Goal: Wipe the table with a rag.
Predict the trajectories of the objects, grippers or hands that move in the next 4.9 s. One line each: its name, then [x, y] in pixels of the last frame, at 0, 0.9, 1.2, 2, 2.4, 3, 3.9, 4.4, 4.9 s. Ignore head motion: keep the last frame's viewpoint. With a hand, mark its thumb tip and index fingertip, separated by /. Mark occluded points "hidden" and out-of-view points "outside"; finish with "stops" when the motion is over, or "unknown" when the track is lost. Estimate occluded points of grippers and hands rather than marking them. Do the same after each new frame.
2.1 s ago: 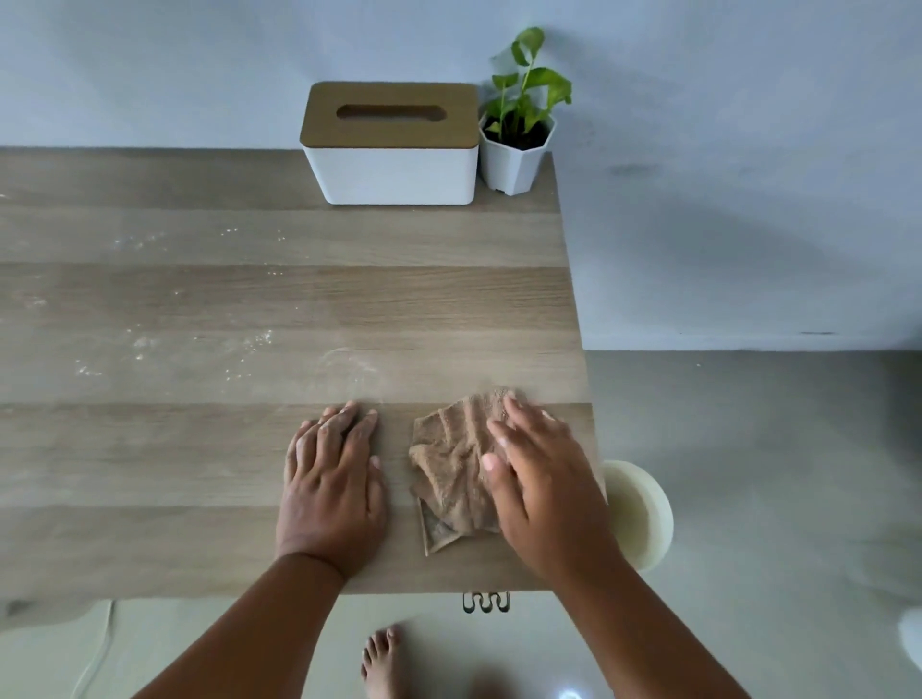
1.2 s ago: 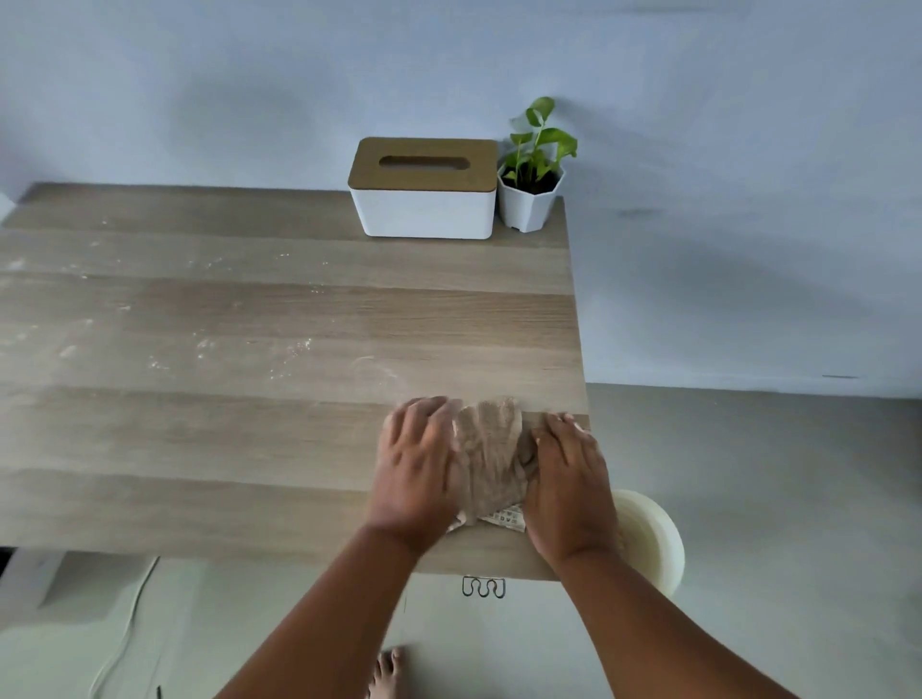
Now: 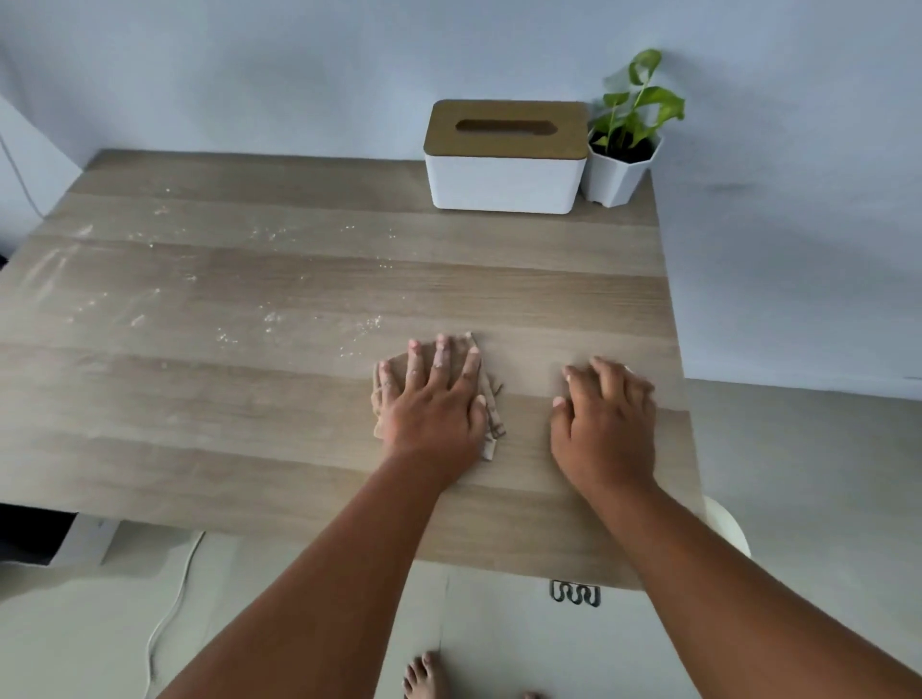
brown cleaning rag: [436, 399] [456, 345] [380, 363] [377, 277] [384, 308] [406, 291] [402, 331] [463, 292] [414, 278]
left hand: [478, 397]/[471, 348] [502, 355]/[493, 313] [412, 371]/[407, 330] [409, 276]/[398, 240] [397, 319]/[422, 283] [432, 297]/[447, 261] [429, 343]/[429, 300] [494, 303]/[497, 263] [448, 279]/[439, 240]
right hand: [565, 403]/[573, 376] [533, 368]/[562, 331] [532, 373]/[561, 339] [531, 365]/[561, 331] [531, 365]/[560, 333] [530, 367]/[561, 334] [530, 370]/[561, 336] stops

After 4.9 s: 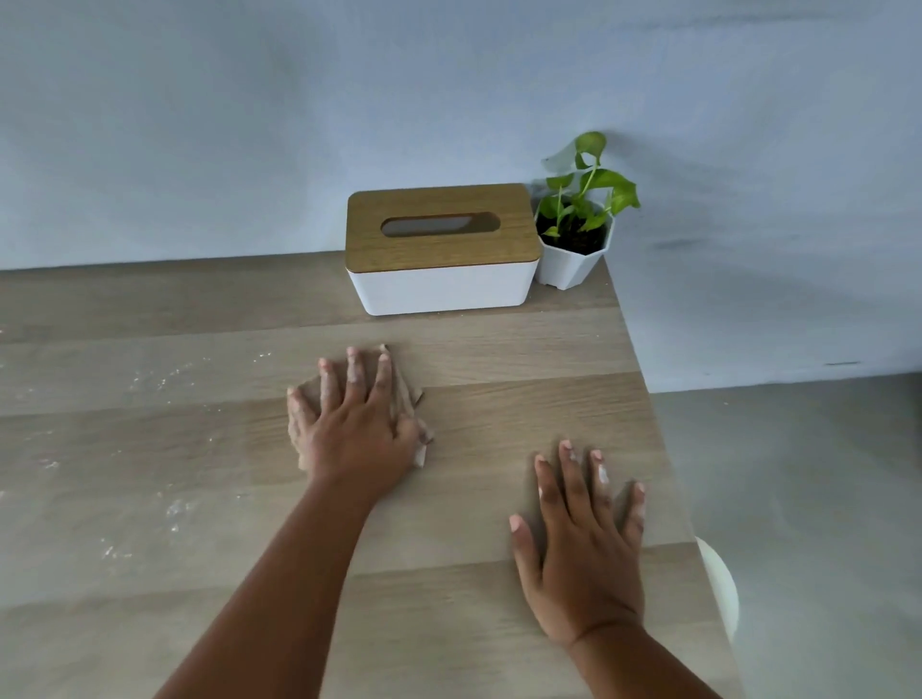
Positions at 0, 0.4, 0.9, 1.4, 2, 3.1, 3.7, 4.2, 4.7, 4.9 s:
brown cleaning rag: [360, 415] [426, 489] [392, 672] outside [247, 683] [113, 629] [196, 646] [233, 511] [135, 499] [219, 466]
left hand: [403, 413]/[382, 357] [467, 507]/[467, 441] [437, 689]/[435, 595] outside/[305, 697] [315, 682]/[313, 600] [151, 629]/[161, 559] [235, 674]/[254, 586] [276, 521]/[284, 452] [180, 485]/[152, 431] [258, 469]/[266, 403]
right hand: [519, 523]/[545, 464] [525, 515]/[546, 459] [520, 520]/[543, 465] [417, 642]/[426, 600] [354, 564]/[372, 505] [350, 565]/[382, 502] stops

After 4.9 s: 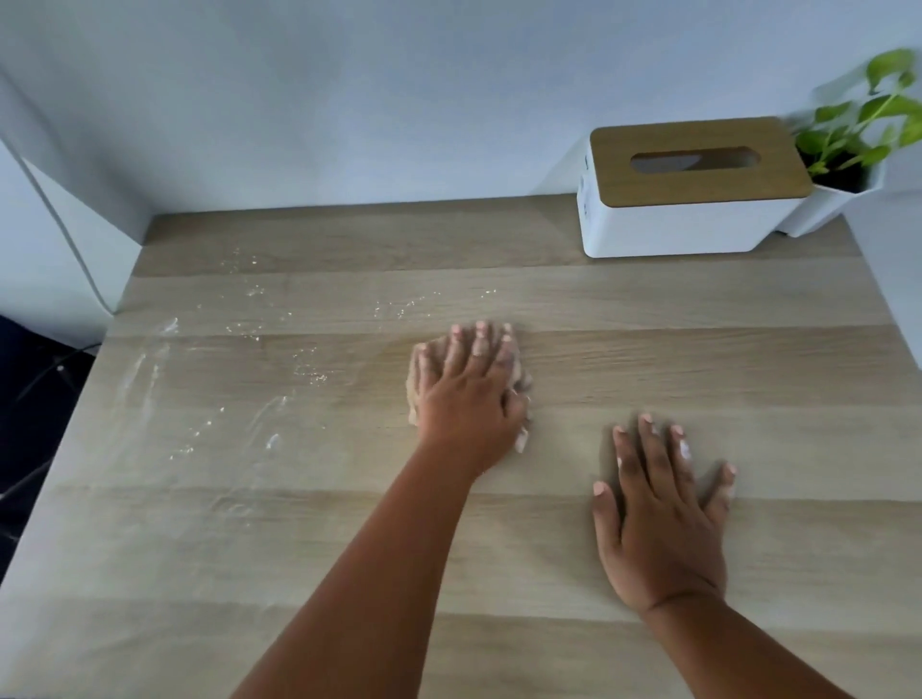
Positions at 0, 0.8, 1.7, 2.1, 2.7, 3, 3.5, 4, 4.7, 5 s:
brown cleaning rag: [468, 386] [484, 384] [478, 427] [401, 313] [486, 273] [464, 344] [516, 263] [451, 267] [472, 354] [470, 422]
left hand: [510, 391]/[505, 333] [514, 397]/[532, 342] [507, 447]/[521, 390] [434, 309]/[426, 267] [521, 273]/[523, 235] [495, 357]/[501, 310] [550, 265]/[557, 230] [483, 265]/[487, 225] [511, 358]/[508, 309] [522, 434]/[504, 373]
right hand: [608, 488]/[627, 435] [607, 486]/[625, 433] [605, 490]/[626, 431] [595, 412]/[620, 361] [585, 400]/[609, 359] [585, 398]/[613, 355] [590, 396]/[619, 351] [589, 396]/[619, 350] [591, 397]/[620, 355] [596, 399]/[613, 378]

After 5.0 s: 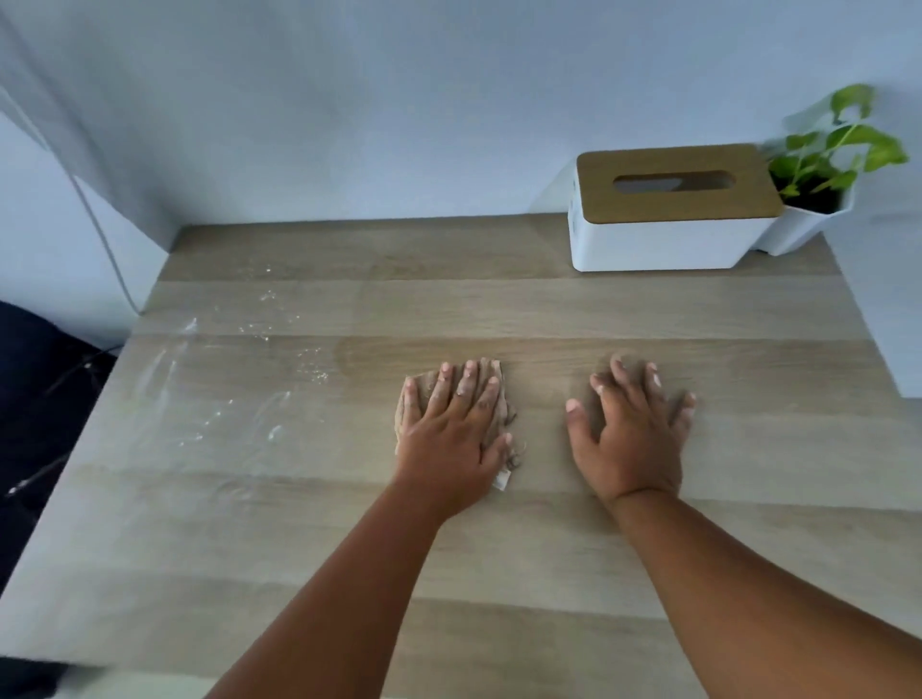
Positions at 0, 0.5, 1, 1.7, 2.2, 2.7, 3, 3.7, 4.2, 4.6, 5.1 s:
brown cleaning rag: [455, 424] [378, 598] [234, 619] [256, 531] [289, 508] [301, 448] [280, 411] [306, 358] [286, 336] [332, 349] [324, 262]
left hand: [503, 435]/[490, 379] [450, 623]/[416, 534] [291, 617]/[278, 552] [283, 545]/[307, 485] [316, 521]/[338, 462] [331, 457]/[349, 402] [306, 413]/[307, 364] [332, 358]/[336, 315] [301, 340]/[322, 304] [357, 377]/[365, 325] [352, 262]/[350, 243]
right hand: [575, 404]/[594, 386] [494, 517]/[500, 487] [416, 542]/[428, 494] [393, 516]/[431, 462] [398, 517]/[436, 462] [397, 517]/[435, 462] [395, 519]/[433, 463] [393, 519]/[432, 461] [391, 520]/[430, 460] stops

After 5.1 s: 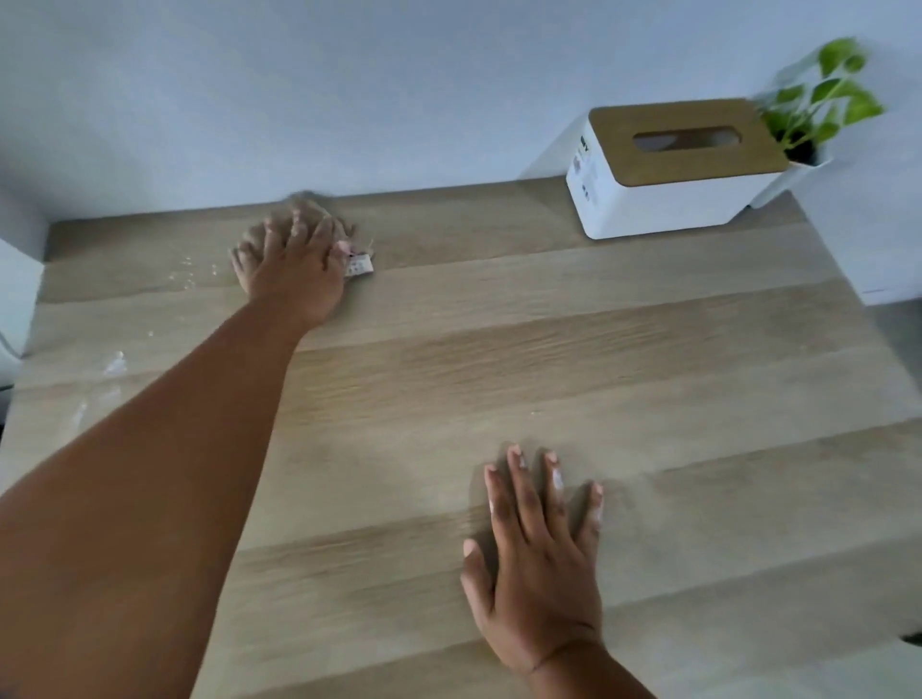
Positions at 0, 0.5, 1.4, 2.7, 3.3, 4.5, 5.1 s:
brown cleaning rag: [300, 254] [318, 292] [372, 525] [150, 677] [81, 596] [185, 519] [228, 541]
left hand: [340, 251]/[326, 226] [351, 307]/[341, 257] [419, 539]/[404, 478] [212, 684]/[199, 589] [131, 590]/[107, 503] [227, 527]/[230, 442] [270, 551]/[285, 463]
right hand: [472, 552]/[495, 470] [474, 550]/[497, 469] [485, 542]/[495, 477] [338, 594]/[376, 514] [347, 589]/[379, 514] [361, 592]/[376, 511] [356, 601]/[374, 508]

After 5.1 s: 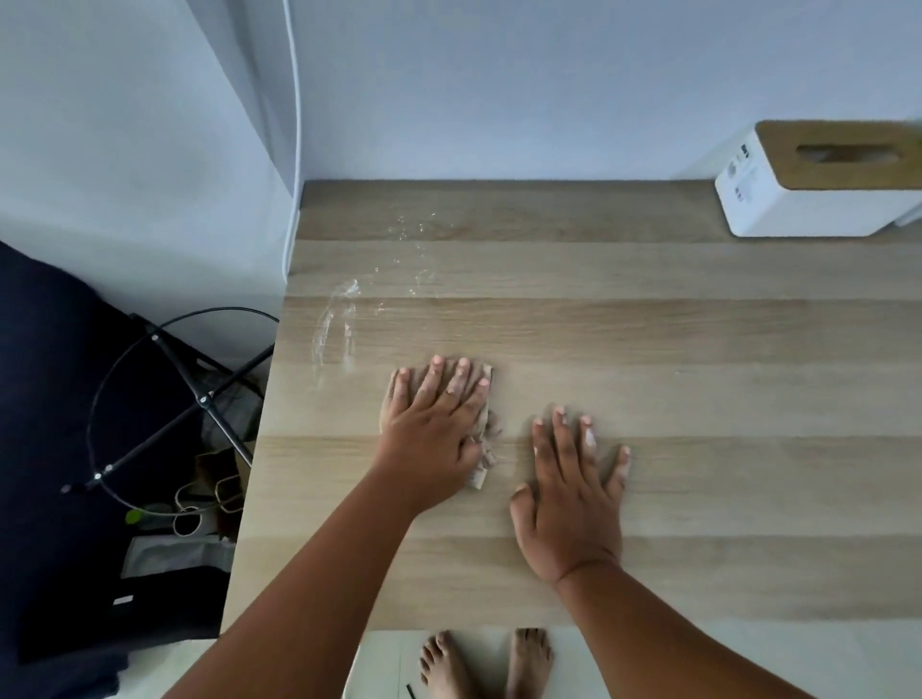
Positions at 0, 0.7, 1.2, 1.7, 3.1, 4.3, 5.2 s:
brown cleaning rag: [438, 424] [458, 444] [315, 433] [331, 408] [318, 363] [415, 347] [384, 315]
left hand: [471, 436]/[480, 375] [485, 458]/[501, 399] [348, 433]/[334, 377] [358, 418]/[364, 365] [339, 375]/[352, 327] [438, 361]/[448, 314] [405, 327]/[414, 278]
right hand: [527, 488]/[543, 422] [533, 485]/[544, 424] [517, 440]/[538, 399] [502, 377]/[525, 337] stops

